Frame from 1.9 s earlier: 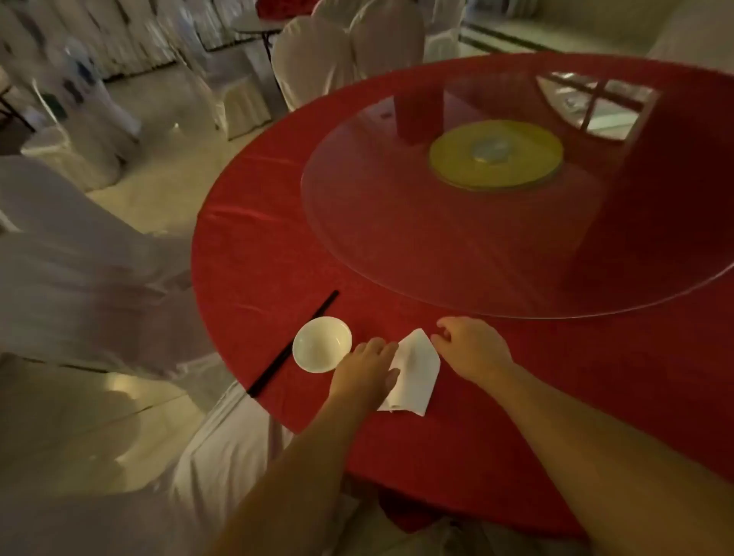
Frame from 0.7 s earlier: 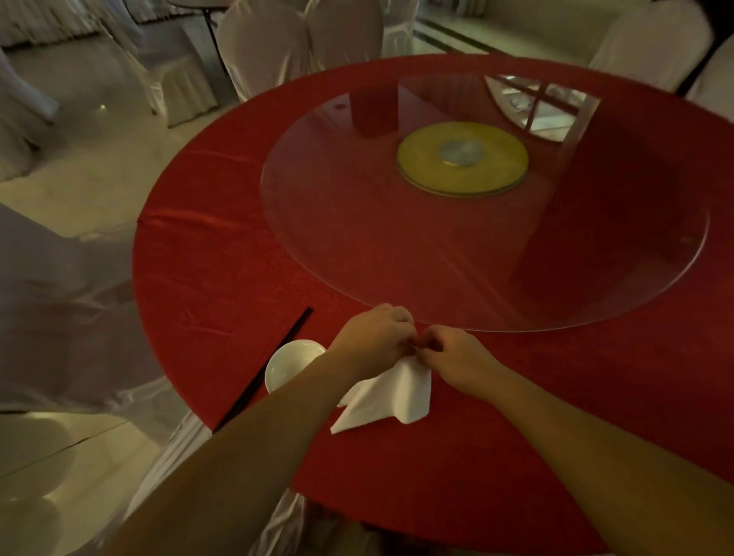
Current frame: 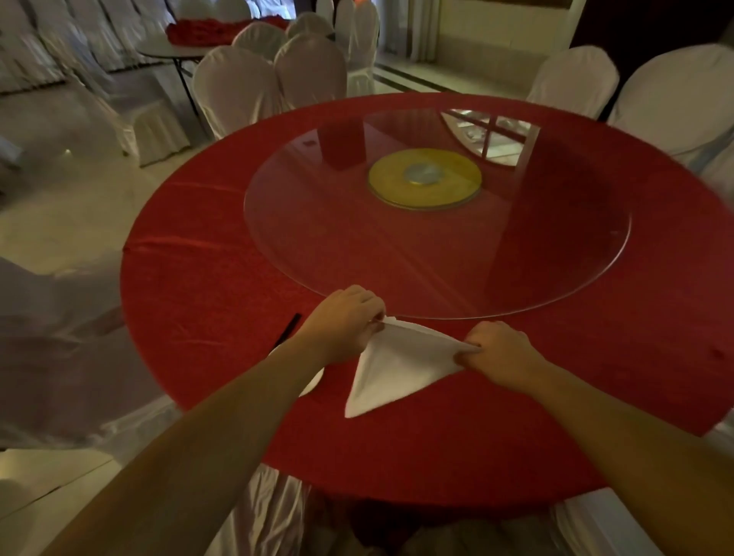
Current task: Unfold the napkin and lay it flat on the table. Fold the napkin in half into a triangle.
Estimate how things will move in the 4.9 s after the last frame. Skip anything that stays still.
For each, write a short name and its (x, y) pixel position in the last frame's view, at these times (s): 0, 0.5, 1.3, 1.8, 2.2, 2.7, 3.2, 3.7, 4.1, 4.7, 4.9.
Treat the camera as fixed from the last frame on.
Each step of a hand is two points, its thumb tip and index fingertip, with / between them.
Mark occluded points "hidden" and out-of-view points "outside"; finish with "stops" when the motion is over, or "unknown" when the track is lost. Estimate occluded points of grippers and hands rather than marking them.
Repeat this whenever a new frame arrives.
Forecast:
white cloth napkin: (399, 360) (460, 396) (468, 409) (561, 476) (574, 536) (579, 548) (493, 373) (461, 354) stops
left hand: (383, 323)/(380, 318) (393, 369)/(390, 386) (308, 344)/(306, 343) (239, 270)/(250, 240) (207, 269)/(202, 248) (223, 287)/(239, 259) (349, 226)/(354, 229) (370, 259)/(360, 243) (451, 357)/(443, 335) (446, 404)/(429, 374) (425, 401)/(406, 369)
right hand: (454, 353)/(463, 361) (542, 335)/(528, 336) (697, 288)/(688, 304) outside outside outside (657, 228)/(657, 228) (533, 235)/(535, 237) (475, 342)/(471, 332) (488, 396)/(496, 373) (536, 393)/(554, 367)

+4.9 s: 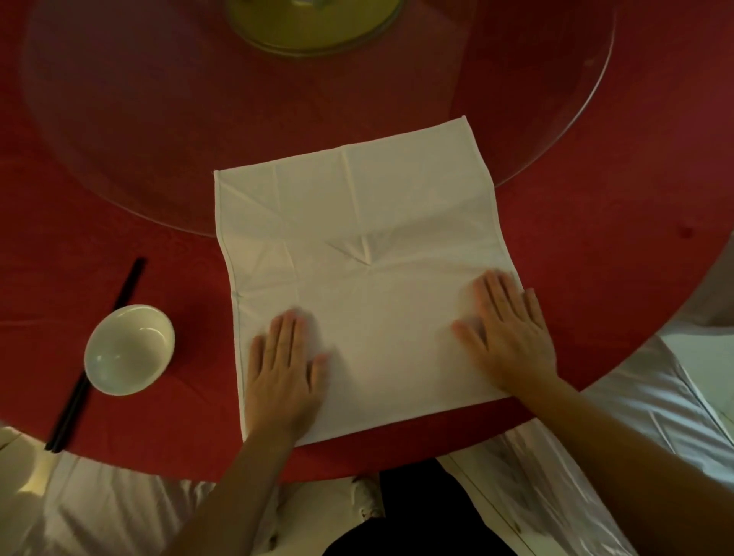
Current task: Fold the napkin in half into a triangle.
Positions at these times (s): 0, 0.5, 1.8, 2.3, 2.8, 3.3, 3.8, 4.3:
white cloth napkin: (372, 273) (372, 273) (372, 273) (384, 263) (384, 264) (374, 261) (398, 296) (416, 316)
left hand: (320, 355)/(296, 316) (324, 324)/(303, 299) (280, 181)/(251, 162) (242, 259)/(210, 259) (250, 262)/(231, 263) (231, 256)/(230, 256) (314, 314)/(318, 309) (410, 395)/(412, 388)
right hand: (460, 321)/(486, 280) (446, 302)/(457, 265) (414, 153)/(429, 131) (225, 164)/(225, 162) (231, 177)/(228, 170) (226, 157)/(227, 159) (445, 257)/(438, 256) (525, 360)/(529, 348)

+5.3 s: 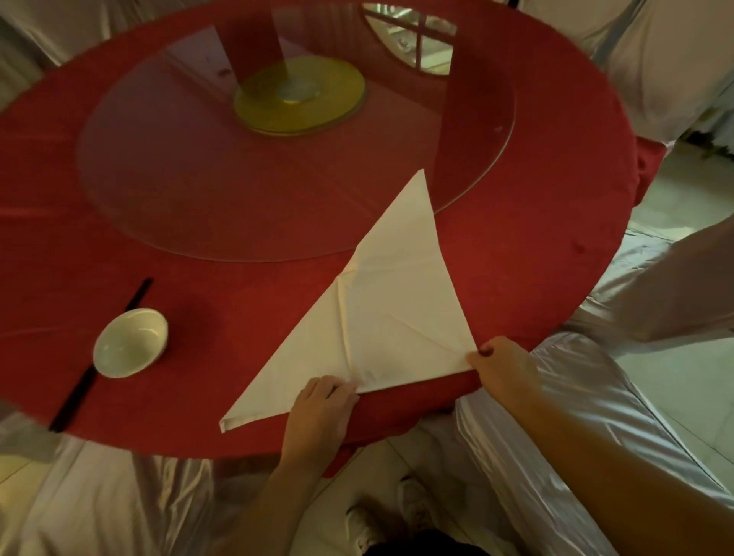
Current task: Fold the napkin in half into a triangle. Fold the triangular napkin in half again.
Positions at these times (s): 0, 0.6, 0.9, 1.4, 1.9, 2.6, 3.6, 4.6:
white cloth napkin: (378, 321) (377, 322) (383, 351) (369, 359) (384, 337) (384, 337) (362, 362) (369, 353)
left hand: (353, 402)/(353, 387) (213, 422)/(219, 413) unknown
right hand: (473, 354)/(480, 360) (472, 362)/(473, 362) (471, 429)/(469, 431) (432, 384)/(431, 403) (311, 367)/(310, 346) (412, 240)/(426, 215) (429, 355)/(448, 327) (452, 444)/(453, 427)

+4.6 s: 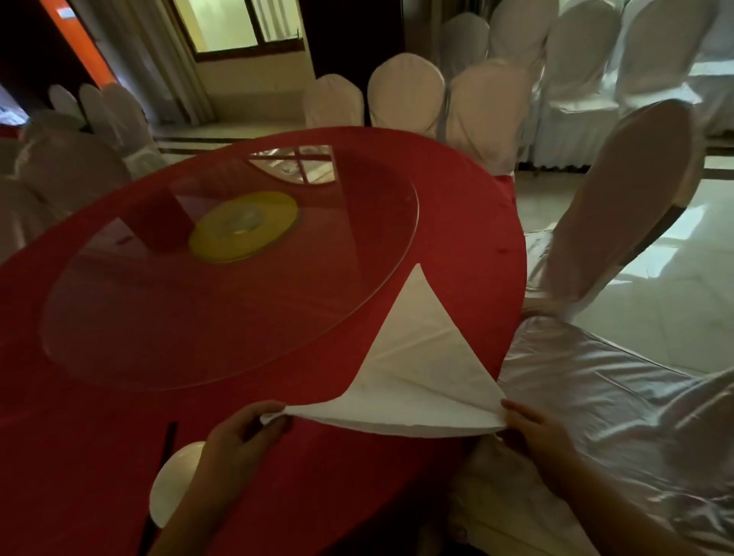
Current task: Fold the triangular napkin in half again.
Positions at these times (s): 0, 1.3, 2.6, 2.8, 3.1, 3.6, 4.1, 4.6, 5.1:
white cloth napkin: (415, 373) (426, 344) (434, 339) (434, 339) (434, 339) (434, 339) (434, 339) (429, 338) (407, 352)
left hand: (285, 424)/(288, 410) (424, 256)/(421, 259) (413, 368)/(389, 359) (423, 365)/(384, 362) (431, 366)/(382, 357) (429, 363)/(379, 345) (492, 390)/(471, 388) (479, 400)/(493, 409) (334, 457)/(328, 461)
right hand: (507, 421)/(500, 406) (502, 419)/(501, 415) (386, 345)/(376, 338) (391, 348)/(380, 338) (402, 320)/(391, 304) (406, 287)/(402, 268) (414, 365)/(389, 356) (376, 342)/(365, 342) (371, 327)/(370, 325)

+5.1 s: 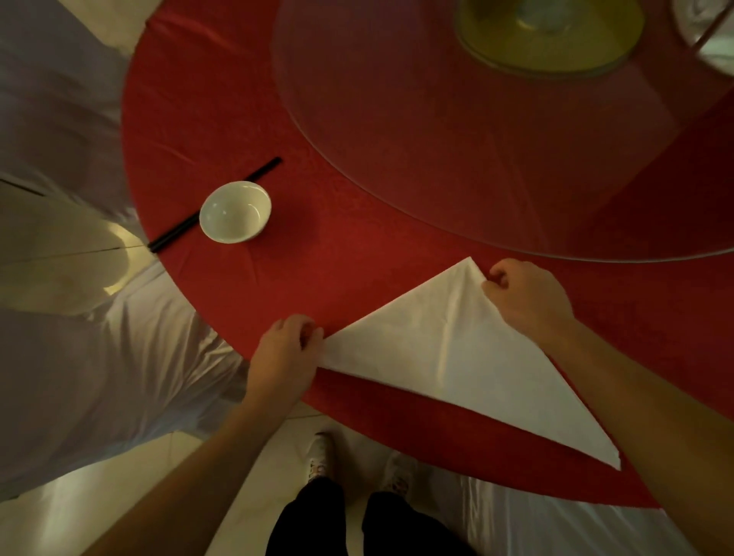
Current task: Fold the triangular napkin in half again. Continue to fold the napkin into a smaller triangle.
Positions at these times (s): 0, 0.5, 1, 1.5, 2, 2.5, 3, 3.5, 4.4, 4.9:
white cloth napkin: (470, 355) (469, 337) (469, 337) (460, 352) (455, 354) (526, 359) (545, 379) (539, 372) (517, 364) (517, 364)
left hand: (316, 328)/(313, 323) (394, 356)/(366, 321) (376, 360)/(339, 319) (336, 348)/(322, 357) (358, 336)/(352, 334) (592, 414)/(590, 397) (506, 375)/(510, 326) (500, 356)/(497, 303) (490, 406)/(486, 345) (479, 433)/(479, 371)
right hand: (490, 281)/(494, 277) (382, 334)/(383, 300) (442, 287)/(468, 255) (439, 386)/(468, 366) (397, 394)/(452, 368) (523, 399)/(549, 377) (593, 424)/(597, 419) (606, 417)/(600, 414) (600, 394)/(614, 382) (451, 317)/(461, 280)

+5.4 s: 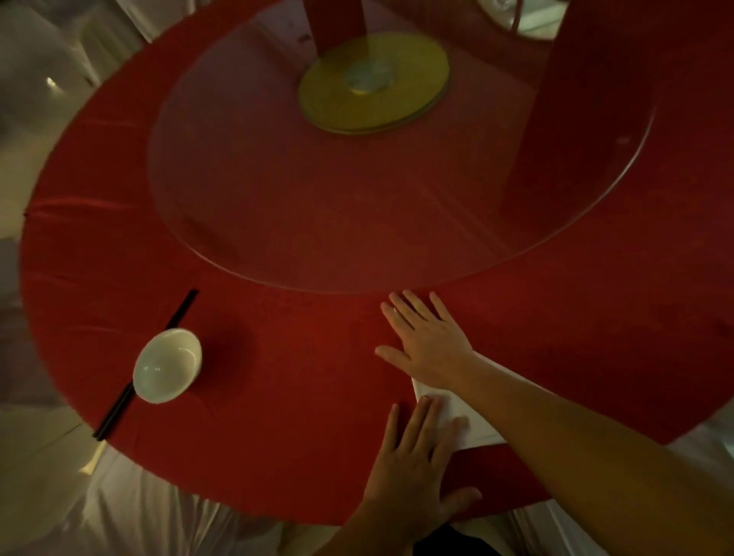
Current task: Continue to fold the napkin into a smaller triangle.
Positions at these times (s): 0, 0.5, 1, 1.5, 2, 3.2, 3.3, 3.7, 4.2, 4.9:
white cloth napkin: (461, 404) (461, 404) (461, 404) (467, 385) (484, 394) (506, 403) stops
left hand: (479, 489)/(456, 417) (440, 371)/(435, 333) (445, 379)/(424, 320) (421, 341)/(395, 332) (468, 396)/(450, 367) (459, 459)/(471, 434) (456, 460)/(471, 435) (458, 489)/(473, 454) (454, 490)/(466, 466) (459, 511)/(471, 485)
right hand: (380, 345)/(385, 300) (453, 385)/(468, 362) (510, 400)/(552, 385) (433, 445)/(467, 416) (445, 455)/(466, 418) (585, 411)/(581, 399) (585, 411)/(583, 401) (489, 421)/(483, 396) (446, 428)/(453, 385) (490, 400)/(489, 345)

